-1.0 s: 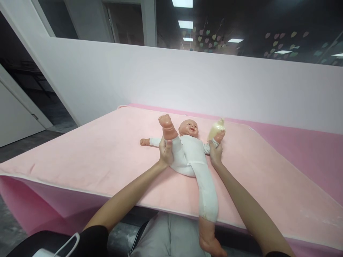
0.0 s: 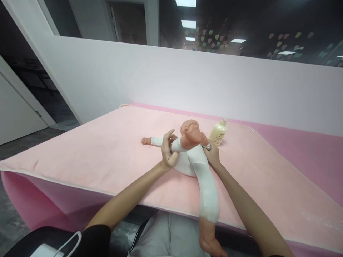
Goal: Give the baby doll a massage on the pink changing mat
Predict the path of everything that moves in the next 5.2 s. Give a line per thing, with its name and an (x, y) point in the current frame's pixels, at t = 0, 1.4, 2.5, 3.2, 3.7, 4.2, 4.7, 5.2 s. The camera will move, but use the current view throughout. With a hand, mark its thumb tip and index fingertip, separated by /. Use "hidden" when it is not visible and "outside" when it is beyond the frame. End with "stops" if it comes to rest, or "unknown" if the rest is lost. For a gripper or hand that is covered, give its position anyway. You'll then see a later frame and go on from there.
left hand: (179, 151)/(173, 131) (190, 151)/(185, 139) (190, 154)/(185, 145) (190, 145)/(186, 135) stops
right hand: (203, 147)/(203, 142) (204, 147)/(201, 141) (209, 143)/(212, 141) (205, 148)/(202, 142) (206, 145)/(208, 138) (208, 144)/(210, 141) stops

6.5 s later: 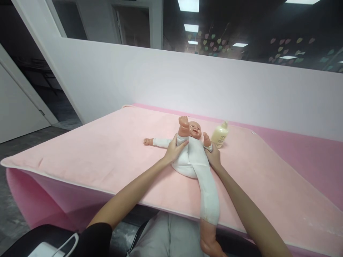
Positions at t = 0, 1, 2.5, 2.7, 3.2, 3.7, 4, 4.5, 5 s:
left hand: (188, 140)/(185, 138) (192, 149)/(189, 142) (193, 146)/(190, 135) (193, 146)/(190, 135) (193, 146)/(190, 135) (196, 151)/(194, 138) (195, 149)/(192, 137) (185, 136)/(184, 136) (185, 141)/(183, 140)

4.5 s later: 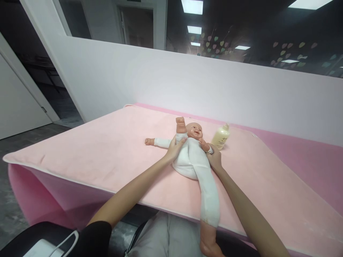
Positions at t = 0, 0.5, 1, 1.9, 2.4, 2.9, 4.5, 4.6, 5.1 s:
left hand: (186, 137)/(185, 137) (186, 142)/(185, 141) (190, 154)/(190, 149) (191, 143)/(188, 138) (187, 139)/(186, 139) (187, 139)/(187, 139) (194, 153)/(194, 142) (194, 151)/(194, 141) (186, 137)/(189, 139)

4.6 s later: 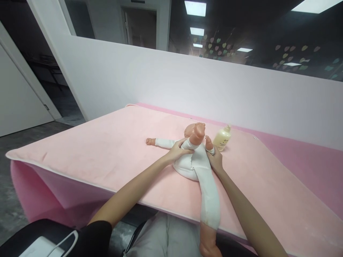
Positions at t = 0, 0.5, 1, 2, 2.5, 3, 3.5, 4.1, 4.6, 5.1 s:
left hand: (195, 152)/(195, 142) (188, 138)/(190, 140) (195, 163)/(202, 151) (195, 158)/(200, 152) (185, 146)/(185, 146) (182, 145)/(180, 149) (180, 145)/(175, 150) (183, 142)/(181, 143) (180, 141)/(180, 142) (180, 141)/(181, 142)

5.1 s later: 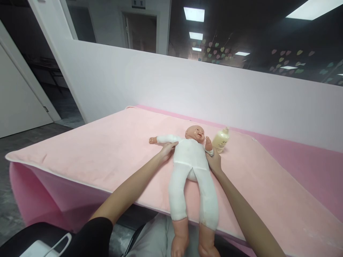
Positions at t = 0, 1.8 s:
left hand: (179, 143)/(180, 143) (167, 137)/(166, 136)
right hand: (206, 152)/(207, 147) (208, 150)/(214, 147)

